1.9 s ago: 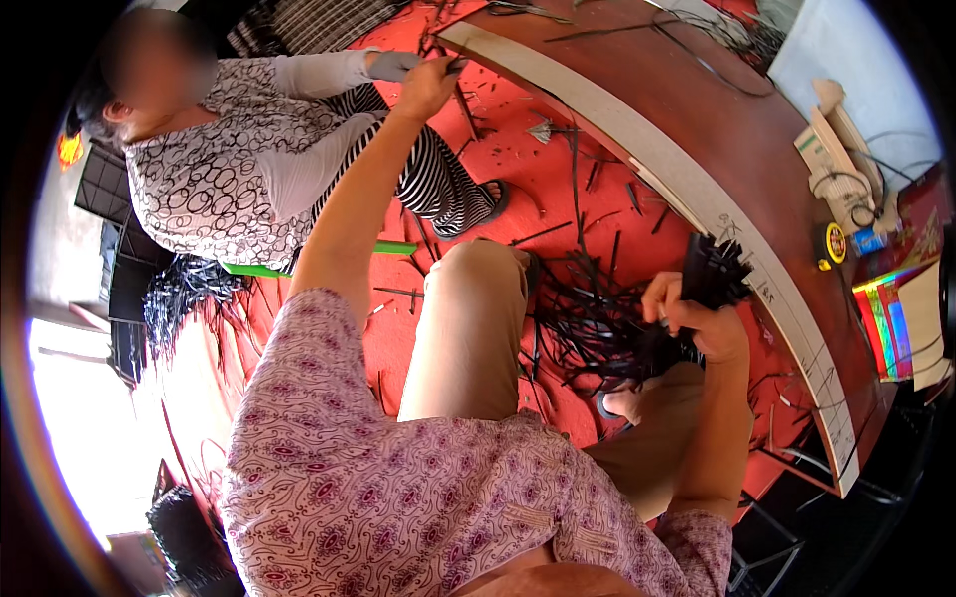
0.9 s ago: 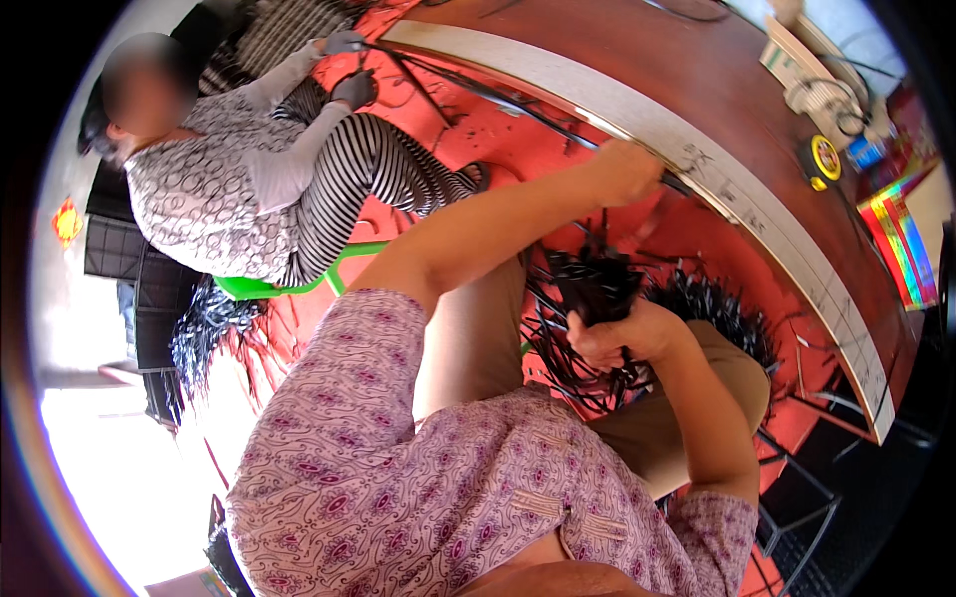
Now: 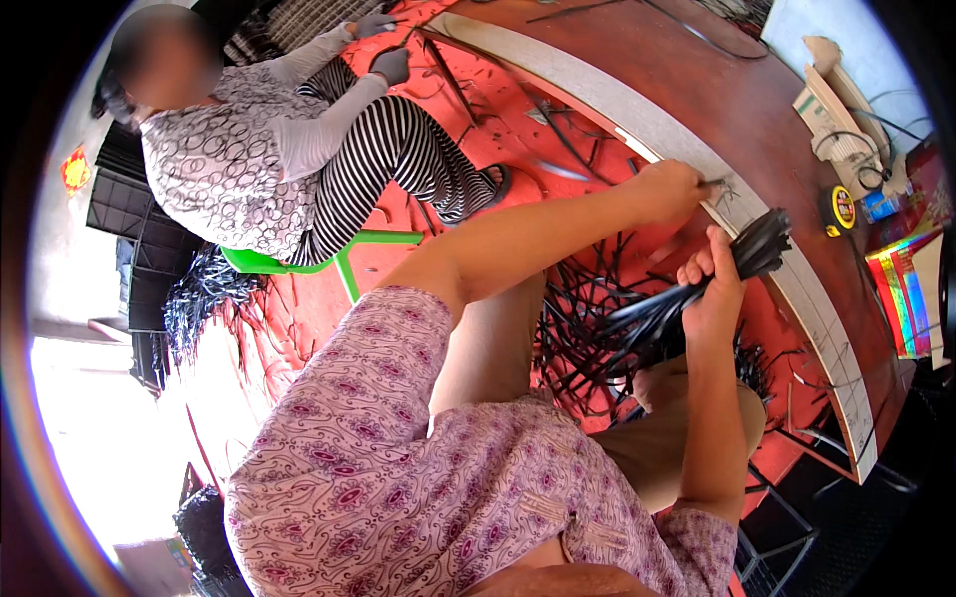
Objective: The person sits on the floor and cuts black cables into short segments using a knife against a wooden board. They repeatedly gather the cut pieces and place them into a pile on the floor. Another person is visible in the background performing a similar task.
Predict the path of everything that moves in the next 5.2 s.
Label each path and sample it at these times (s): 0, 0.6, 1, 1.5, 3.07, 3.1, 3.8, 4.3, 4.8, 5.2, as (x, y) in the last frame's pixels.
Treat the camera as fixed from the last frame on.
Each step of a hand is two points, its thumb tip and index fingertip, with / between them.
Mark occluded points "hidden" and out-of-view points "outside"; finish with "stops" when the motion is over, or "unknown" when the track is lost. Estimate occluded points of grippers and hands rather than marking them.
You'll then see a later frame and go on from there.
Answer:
thick bundle of black strips: (680, 296) (663, 252) (640, 223) (674, 232) (692, 285) (692, 280) (649, 242) (667, 237) (686, 273) (700, 298)
small bunch of black strips: (586, 167) (636, 219) hidden hidden hidden hidden hidden hidden hidden hidden
small bunch of black strips: hidden hidden hidden (444, 53) (592, 178) (588, 182) hidden hidden hidden hidden
small bunch of black strips: hidden hidden hidden hidden hidden hidden hidden (437, 40) (535, 101) (573, 129)
left hand: (710, 193)/(691, 193) (674, 165)/(684, 188) (461, 82)/(399, 53) (468, 48)/(447, 69) (724, 182)/(713, 196) (721, 175)/(714, 193) (567, 108)/(562, 103) (446, 46)/(443, 42) (639, 171)/(647, 167) (681, 209)/(678, 206)
right hand: (713, 229)/(709, 236) (644, 191)/(655, 196) (650, 152)/(654, 162) (716, 167)/(711, 184) (737, 215)/(735, 217) (732, 211)/(731, 213) (655, 158)/(662, 163) (680, 162)/(678, 163) (761, 198)/(747, 228) (778, 232)/(762, 263)

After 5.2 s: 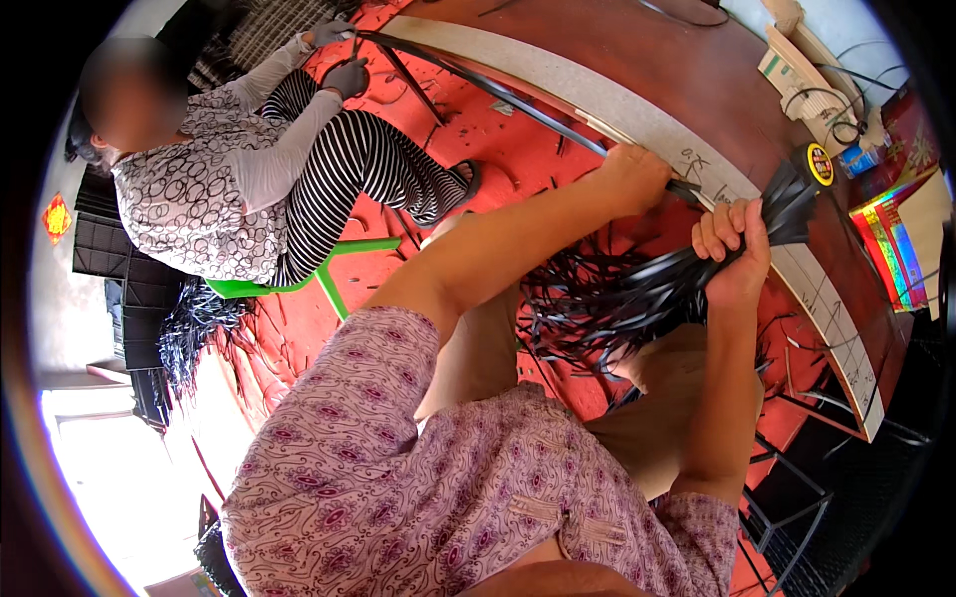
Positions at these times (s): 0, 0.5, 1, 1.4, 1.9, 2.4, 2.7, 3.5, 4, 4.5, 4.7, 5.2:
thick bundle of black strips: (684, 273) (673, 271) (668, 251) (626, 230) (613, 197) (609, 199) (616, 195) (642, 197) (689, 230) (682, 268) stops
small bunch of black strips: (538, 115) (538, 115) (669, 124) (633, 115) hidden hidden hidden hidden hidden hidden hidden hidden
small bunch of black strips: hidden hidden hidden hidden hidden hidden hidden (360, 59) (530, 117) (535, 117) (534, 119) (536, 143)
left hand: (656, 184)/(653, 181) (664, 188)/(658, 180) (693, 130)/(697, 168) (642, 131)/(649, 142) (373, 67)/(348, 57) (381, 126)/(394, 138) (393, 122)/(389, 121) (416, 75)/(417, 66) (641, 182)/(636, 177) (665, 199)/(656, 191) (668, 205)/(659, 198) (685, 205)/(675, 202)
right hand: (759, 199)/(744, 232) (742, 204)/(731, 212) (692, 174)/(701, 162) (619, 165)/(628, 150) (628, 112)/(632, 119) (622, 109)/(625, 117) (632, 111)/(634, 119) (699, 117)/(684, 119) (760, 156)/(749, 178) (758, 197)/(749, 223) (748, 200)/(739, 223) (729, 194)/(728, 198)

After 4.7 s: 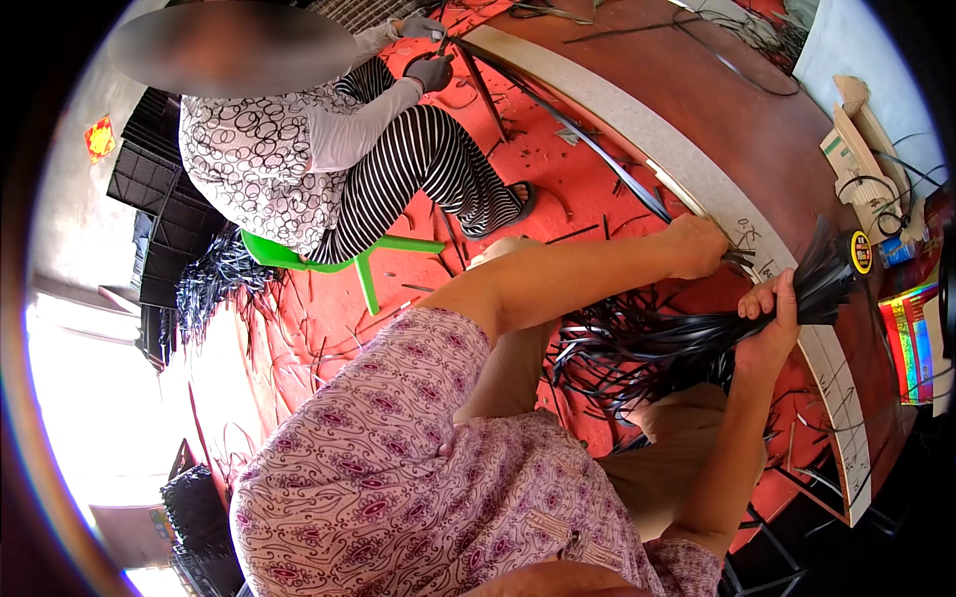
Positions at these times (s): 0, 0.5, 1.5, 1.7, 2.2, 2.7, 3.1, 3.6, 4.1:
thick bundle of black strips: (714, 331) (714, 326) (664, 256) (649, 234) (654, 252) (702, 283) (720, 309) (702, 321) (702, 322)
small bunch of black strips: (605, 157) (603, 180) (658, 156) (660, 129) hidden hidden hidden hidden hidden
small bunch of black strips: hidden hidden hidden hidden (476, 57) (475, 78) (595, 162) (608, 154) (605, 147)
left hand: (715, 264)/(707, 255) (731, 267)/(721, 262) (677, 153)/(692, 185) (667, 135)/(677, 161) (482, 67)/(470, 50) (567, 107)/(549, 121) (706, 268)/(684, 264) (711, 267)/(700, 262) (728, 263)/(708, 257)
right hand: (790, 271)/(778, 292) (774, 263)/(772, 266) (663, 201)/(672, 177) (661, 169)/(666, 159) (686, 181)/(689, 195) (760, 216)/(748, 244) (792, 248)/(776, 273) (781, 268)/(765, 291) (779, 265)/(767, 291)

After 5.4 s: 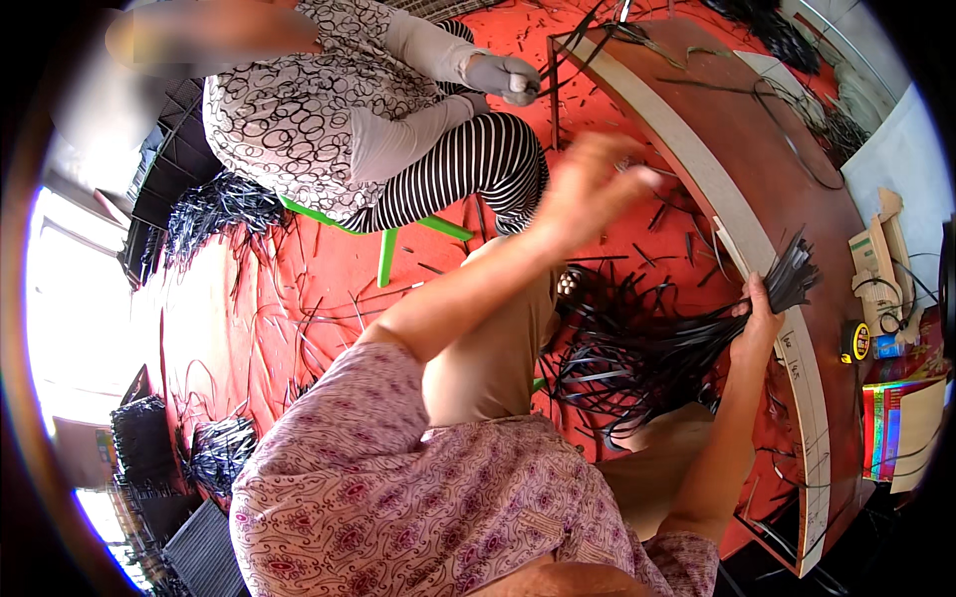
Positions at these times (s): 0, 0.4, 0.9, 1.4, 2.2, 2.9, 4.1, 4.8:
thick bundle of black strips: (708, 330) (702, 327) (727, 362) (731, 379) (728, 389) stops
small bunch of black strips: hidden (556, 53) (529, 82) (627, 137) (655, 204) (663, 200) (666, 233) (654, 236)
left hand: (650, 179)/(633, 152) (546, 92)/(543, 64) (556, 84)/(545, 87) (714, 222)/(690, 213) (750, 324)/(756, 318) (755, 352)/(749, 338) (758, 348)/(752, 340) (771, 306)/(748, 302)
right hand: (756, 273)/(756, 285) (747, 272)/(746, 285) (781, 323)/(773, 326) (798, 339)/(785, 356) (790, 356)/(782, 367) (793, 354)/(782, 369) (788, 353)/(781, 360) (783, 345)/(780, 354)

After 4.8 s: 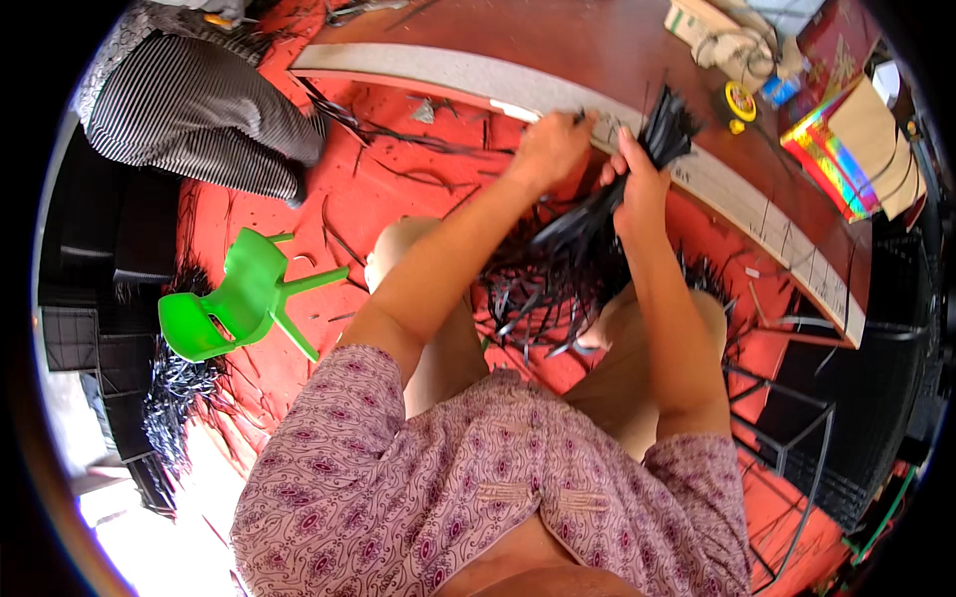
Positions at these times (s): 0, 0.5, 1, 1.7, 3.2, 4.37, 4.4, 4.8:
thick bundle of black strips: (595, 212) (553, 217) (616, 315) (648, 372) hidden hidden hidden hidden
small bunch of black strips: (433, 143) (297, 114) (319, 185) (339, 128) (394, 98) (335, 150) (328, 150) (344, 129)
left hand: (590, 113)/(574, 130) (342, 97)/(350, 116) (317, 174)/(331, 203) (367, 112)/(363, 141) (395, 120)/(393, 142) (442, 121)/(438, 143) (425, 110)/(426, 137) (454, 60)/(451, 109)
right hand: (621, 132)/(628, 143) (627, 53)/(632, 78) unknown

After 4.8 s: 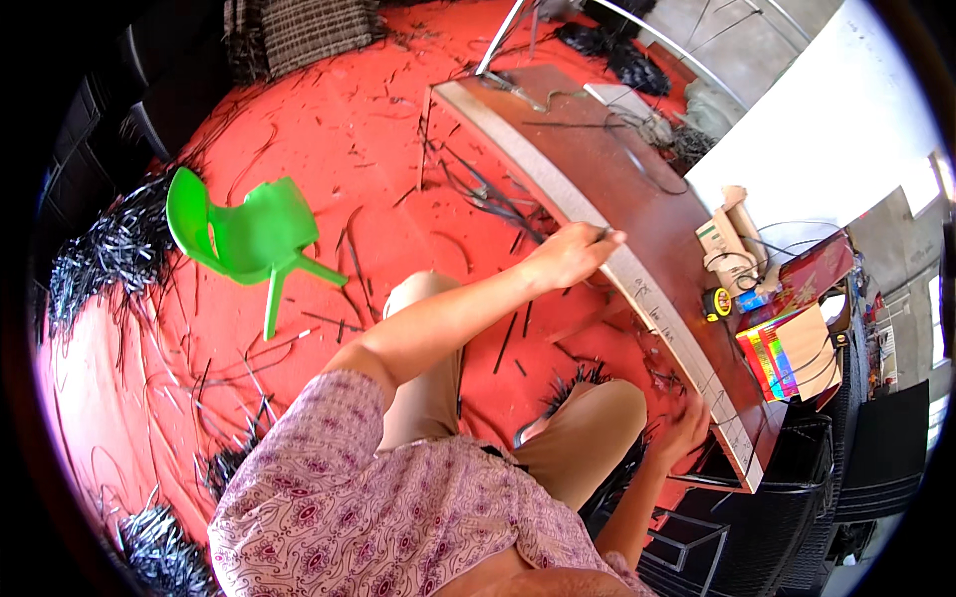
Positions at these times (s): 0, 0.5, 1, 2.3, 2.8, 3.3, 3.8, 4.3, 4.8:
left hand: (619, 236)/(590, 258) (623, 231)/(602, 259) (609, 220)/(597, 251) (624, 267)/(619, 264) (628, 265)/(619, 264) (627, 265)/(617, 262) stops
right hand: (697, 400)/(697, 390) (581, 275)/(611, 227) (573, 270)/(606, 224) (594, 266)/(586, 263) (589, 270)/(584, 262) (586, 269)/(581, 263) (585, 268)/(581, 262) (582, 269)/(579, 269) (581, 269)/(578, 270)

